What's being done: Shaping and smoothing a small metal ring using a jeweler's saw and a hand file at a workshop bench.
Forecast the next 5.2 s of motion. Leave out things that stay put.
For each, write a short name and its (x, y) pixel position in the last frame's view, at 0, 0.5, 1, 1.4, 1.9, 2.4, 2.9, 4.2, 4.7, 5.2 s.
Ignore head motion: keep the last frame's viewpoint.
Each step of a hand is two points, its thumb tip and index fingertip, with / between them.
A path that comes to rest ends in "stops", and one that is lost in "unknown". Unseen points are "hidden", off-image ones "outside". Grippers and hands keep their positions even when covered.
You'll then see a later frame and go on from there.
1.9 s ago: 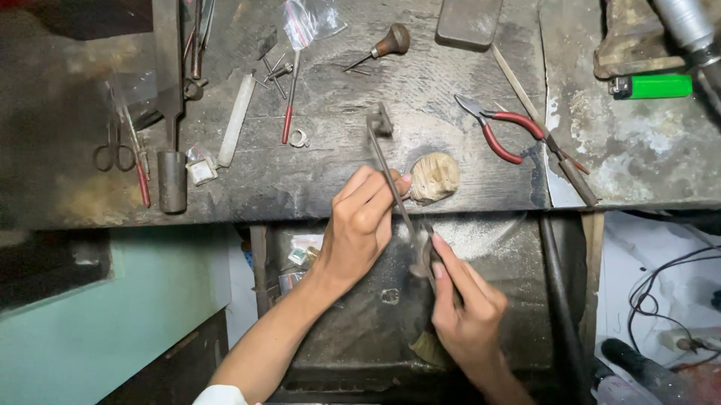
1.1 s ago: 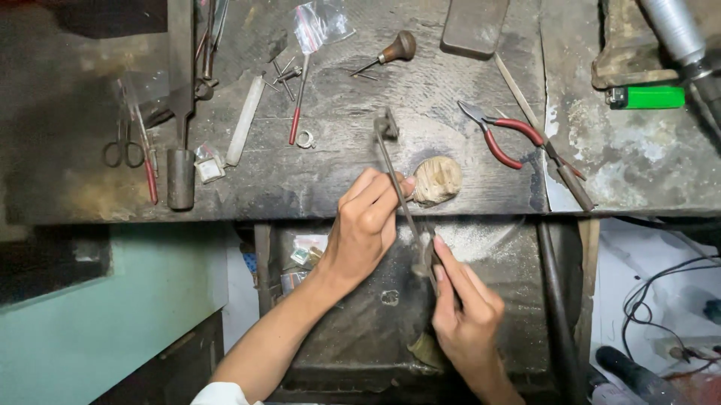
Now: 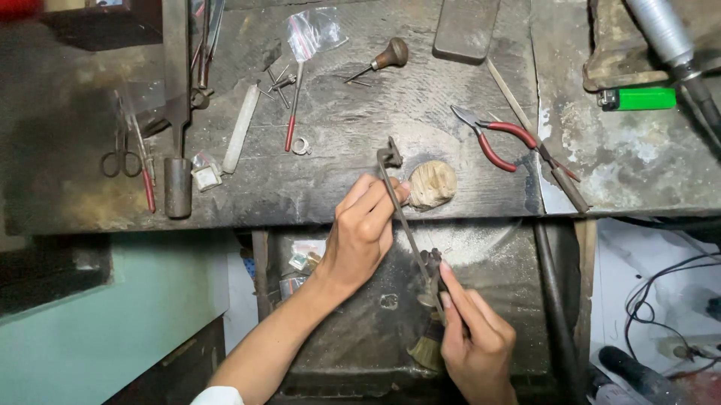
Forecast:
jeweler's saw with wooden handle: (417, 250) (402, 226) (439, 245) (492, 237) (553, 151) (558, 178) (555, 172) (515, 80) (504, 73) (506, 72)
small silver ring: hidden hidden (397, 193) (394, 194) (419, 236) (426, 242) (427, 239) (405, 217) (407, 223) (417, 247)
left hand: (387, 193)/(404, 186) (392, 197)/(406, 189) (390, 195)/(393, 187) (387, 197)/(392, 187) (412, 232)/(424, 224) (415, 243)/(429, 227) (419, 247)/(432, 225) (410, 247)/(417, 203) (411, 240)/(417, 210) (431, 256)/(429, 240)
right hand: (447, 296)/(445, 268) (433, 268)/(430, 235) (472, 299)/(474, 275) (498, 293)/(508, 268) (441, 245)/(474, 209) (434, 251)/(468, 214) (438, 250)/(476, 207) (570, 87)/(581, 61) (553, 91)/(582, 64) (518, 258)/(530, 222)

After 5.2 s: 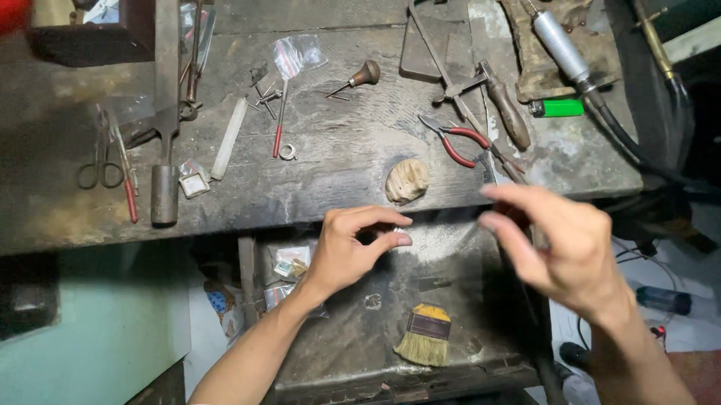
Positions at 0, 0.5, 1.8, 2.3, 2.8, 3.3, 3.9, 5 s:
small silver ring: (399, 231) hidden hidden hidden (424, 189) (427, 189) hidden (425, 187)
red-handled hand file: (282, 111) (282, 111) (278, 125) (479, 229) (439, 227) stops
left hand: (411, 237)/(408, 224) (410, 246)/(407, 224) (413, 231)/(411, 225) (428, 200)/(424, 188) (421, 192)/(414, 194) (418, 192)/(418, 189) (414, 189)/(417, 185) (417, 187)/(415, 192)
right hand: (484, 224)/(489, 192) (469, 323)/(426, 308) (278, 144)/(287, 124) (473, 270)/(470, 256) (444, 255)/(447, 227) (451, 261)/(449, 240) (443, 254)/(437, 239) (451, 259)/(445, 245)

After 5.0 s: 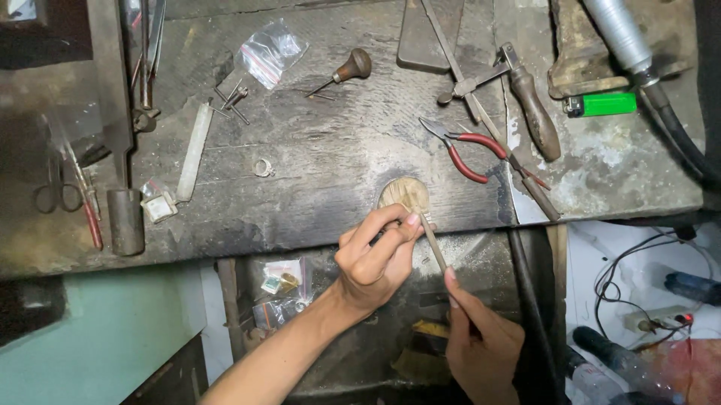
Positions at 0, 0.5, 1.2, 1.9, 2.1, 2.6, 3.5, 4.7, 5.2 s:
red-handled hand file: (439, 259) (440, 257) (421, 212) (442, 261) (428, 223) (424, 218) (432, 230) (420, 212) (420, 213)
right hand: (455, 295)/(449, 279) (452, 286)/(444, 270) (439, 250)/(429, 228) (456, 294)/(448, 277) (445, 260)/(434, 239) (443, 254)/(430, 233) (447, 266)/(436, 246) (441, 247)/(426, 232) (441, 250)/(427, 230)

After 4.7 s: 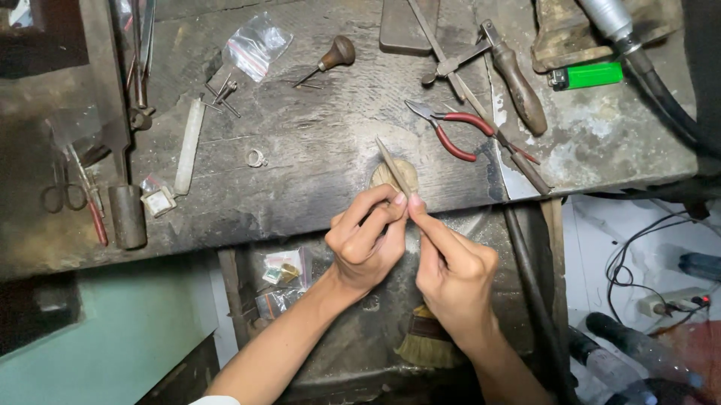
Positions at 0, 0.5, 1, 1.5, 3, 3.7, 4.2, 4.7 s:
small silver ring: hidden hidden hidden hidden (419, 205) (420, 175) (421, 181) (420, 170)
red-handled hand file: (406, 189) (406, 191) (404, 188) (406, 192) (467, 223) (456, 215) (449, 213) (446, 205)
left hand: (401, 195)/(400, 210) (402, 197)/(399, 211) (400, 196)/(396, 212) (401, 200)/(399, 212) (420, 209)/(410, 204) (413, 183)/(426, 171) (416, 186)/(427, 178) (413, 172)/(428, 166)
right hand: (428, 223)/(413, 209) (429, 226)/(414, 207) (428, 226)/(411, 207) (428, 232)/(412, 207) (474, 257)/(477, 241) (463, 242)/(463, 228) (455, 243)/(461, 215) (451, 239)/(457, 211)

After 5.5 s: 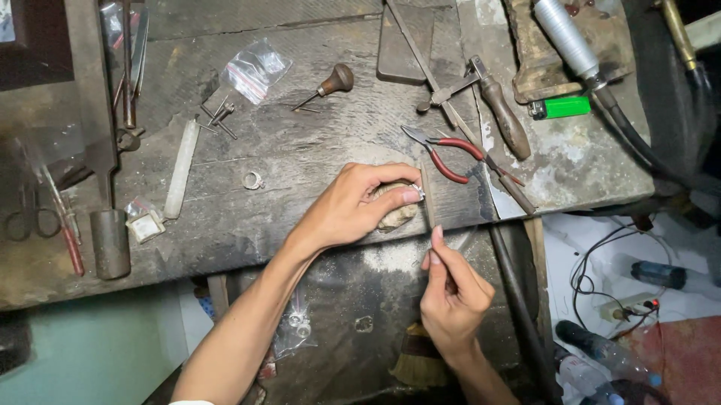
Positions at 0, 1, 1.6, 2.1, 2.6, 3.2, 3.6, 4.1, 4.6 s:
red-handled hand file: (431, 219) (426, 212) (418, 179) (425, 199) (435, 237) (419, 188) (420, 188) (432, 222) (423, 194)
left hand: (414, 194)/(421, 186) (416, 199)/(434, 188) (417, 199)/(431, 191) (419, 199)/(432, 191) (415, 200)/(432, 187) (420, 197)/(429, 199) (420, 199)/(432, 195) stops
right hand: (437, 252)/(433, 232) (434, 252)/(424, 237) (433, 218)/(417, 207) (436, 240)/(421, 225) (443, 267)/(431, 251) (436, 228)/(424, 213) (436, 227)/(428, 210) (445, 255)/(433, 235) (438, 230)/(424, 215)

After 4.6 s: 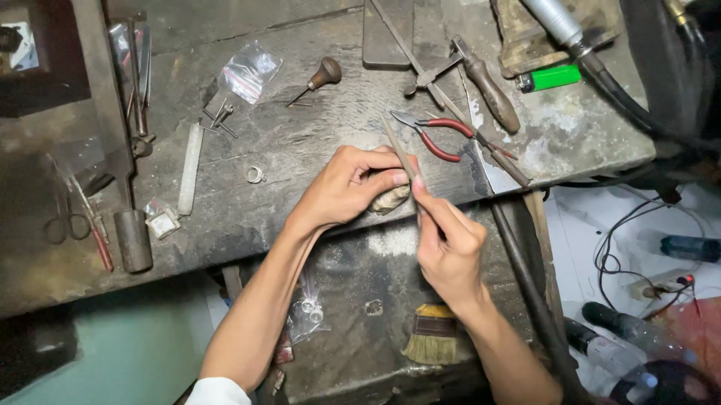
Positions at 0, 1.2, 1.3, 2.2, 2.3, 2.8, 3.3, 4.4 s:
small silver ring: hidden (410, 175) (407, 175) (400, 160) (395, 155) (405, 167) (401, 166) hidden
red-handled hand file: (409, 171) (429, 191) (426, 213) (443, 190) (441, 195) (430, 195) (428, 206) (409, 175)
left hand: (407, 180)/(421, 170) (410, 175)/(414, 181) (408, 177)/(417, 173) (398, 159)/(414, 154) (391, 153)/(410, 147) (395, 164)/(414, 161) (399, 164)/(405, 165) (394, 168)/(409, 165)
right hand: (426, 205)/(411, 191) (443, 230)/(442, 208) (441, 246)/(431, 226) (451, 228)/(455, 200) (452, 233)/(455, 207) (443, 233)/(445, 208) (441, 230)/(437, 210) (426, 201)/(416, 184)

